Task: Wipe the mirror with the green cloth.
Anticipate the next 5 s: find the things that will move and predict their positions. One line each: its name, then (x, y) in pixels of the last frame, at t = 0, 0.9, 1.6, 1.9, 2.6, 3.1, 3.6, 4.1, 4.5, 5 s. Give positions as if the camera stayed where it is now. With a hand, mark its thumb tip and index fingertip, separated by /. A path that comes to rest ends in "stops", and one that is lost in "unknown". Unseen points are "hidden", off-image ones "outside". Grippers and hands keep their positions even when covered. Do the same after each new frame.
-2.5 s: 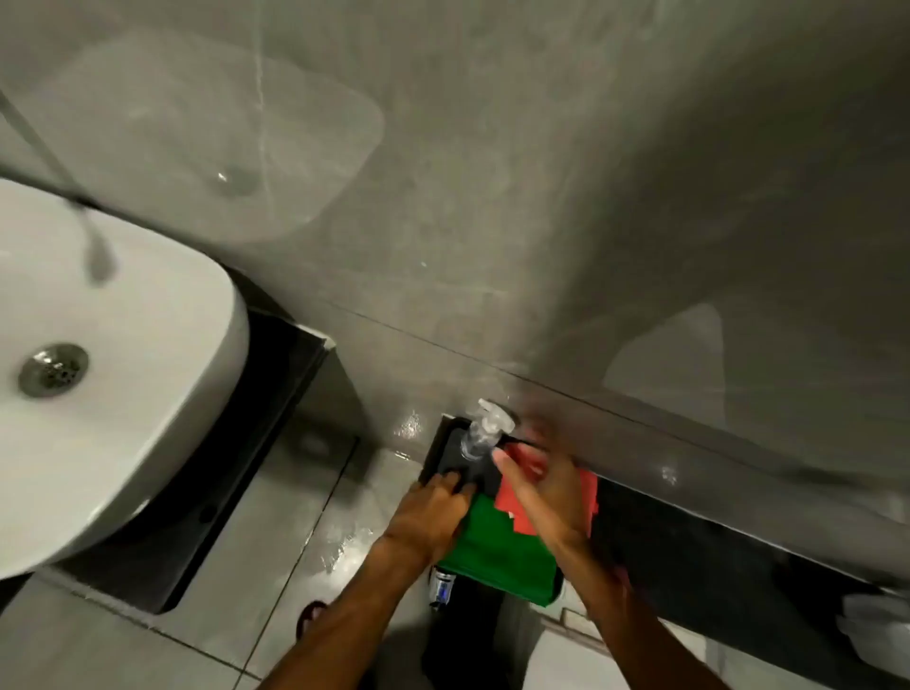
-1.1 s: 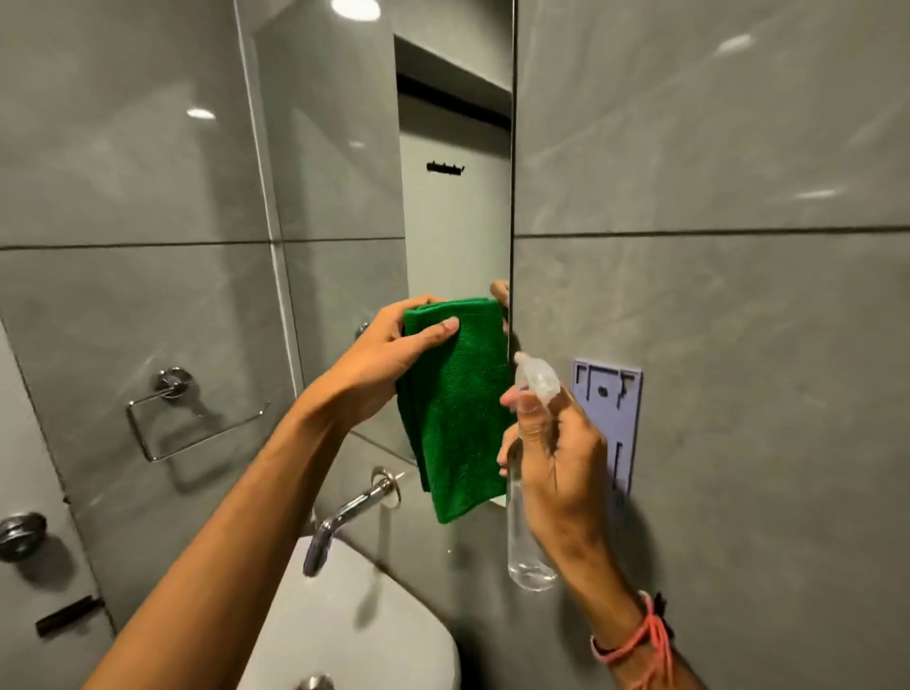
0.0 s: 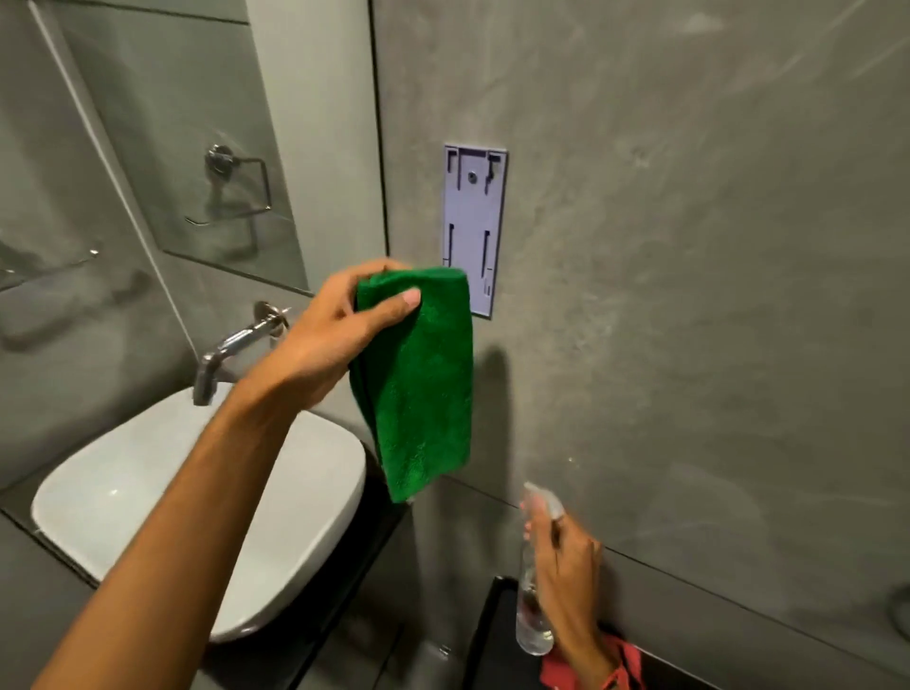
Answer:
green cloth: (419, 381) (392, 494) outside outside (160, 163) outside (300, 214) outside outside (639, 490)
clear spray bottle: (536, 576) (534, 592) hidden hidden hidden hidden hidden hidden hidden (535, 597)
left hand: (415, 298)/(423, 305) (396, 427)/(401, 420) unknown
right hand: (535, 499)/(519, 490) (516, 567)/(530, 549) outside outside outside outside outside unknown

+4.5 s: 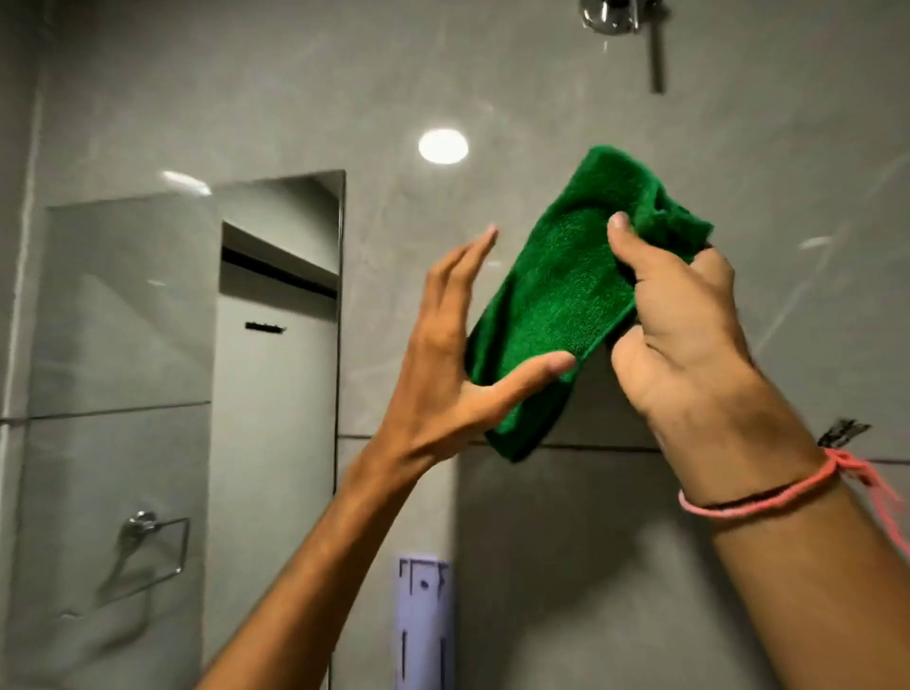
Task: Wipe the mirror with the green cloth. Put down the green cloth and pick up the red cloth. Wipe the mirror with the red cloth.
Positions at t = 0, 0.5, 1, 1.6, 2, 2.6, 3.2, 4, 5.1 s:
green cloth: (576, 292) outside outside outside stops
red cloth: outside outside outside outside outside (151, 414) (233, 217) (266, 565) (263, 530)
left hand: (565, 354)/(495, 240) outside outside outside outside (125, 386)/(95, 330) (214, 218)/(190, 172) (253, 574)/(210, 534) (259, 535)/(222, 502)
right hand: (603, 222)/(634, 230) outside outside outside outside (351, 373)/(379, 314) (324, 296)/(350, 225) (358, 320)/(378, 262) (417, 341)/(431, 290)

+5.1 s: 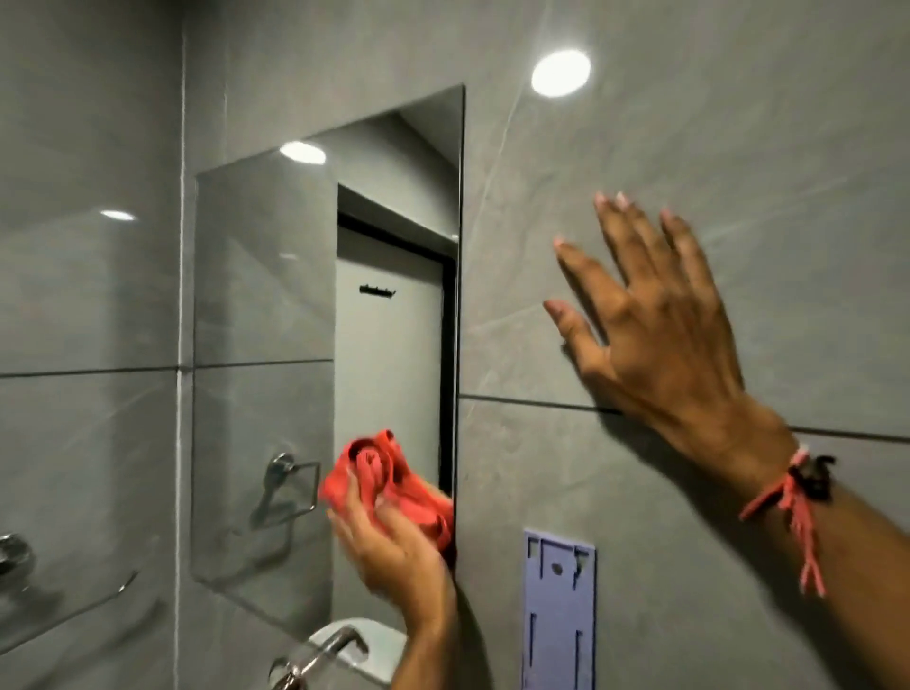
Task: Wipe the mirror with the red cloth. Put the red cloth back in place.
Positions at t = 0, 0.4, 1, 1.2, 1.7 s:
red cloth: (387, 491) (736, 27) outside outside outside
left hand: (384, 497)/(350, 460) (679, 29)/outside outside outside outside
right hand: (559, 294)/(574, 233) outside/(748, 1) outside outside outside

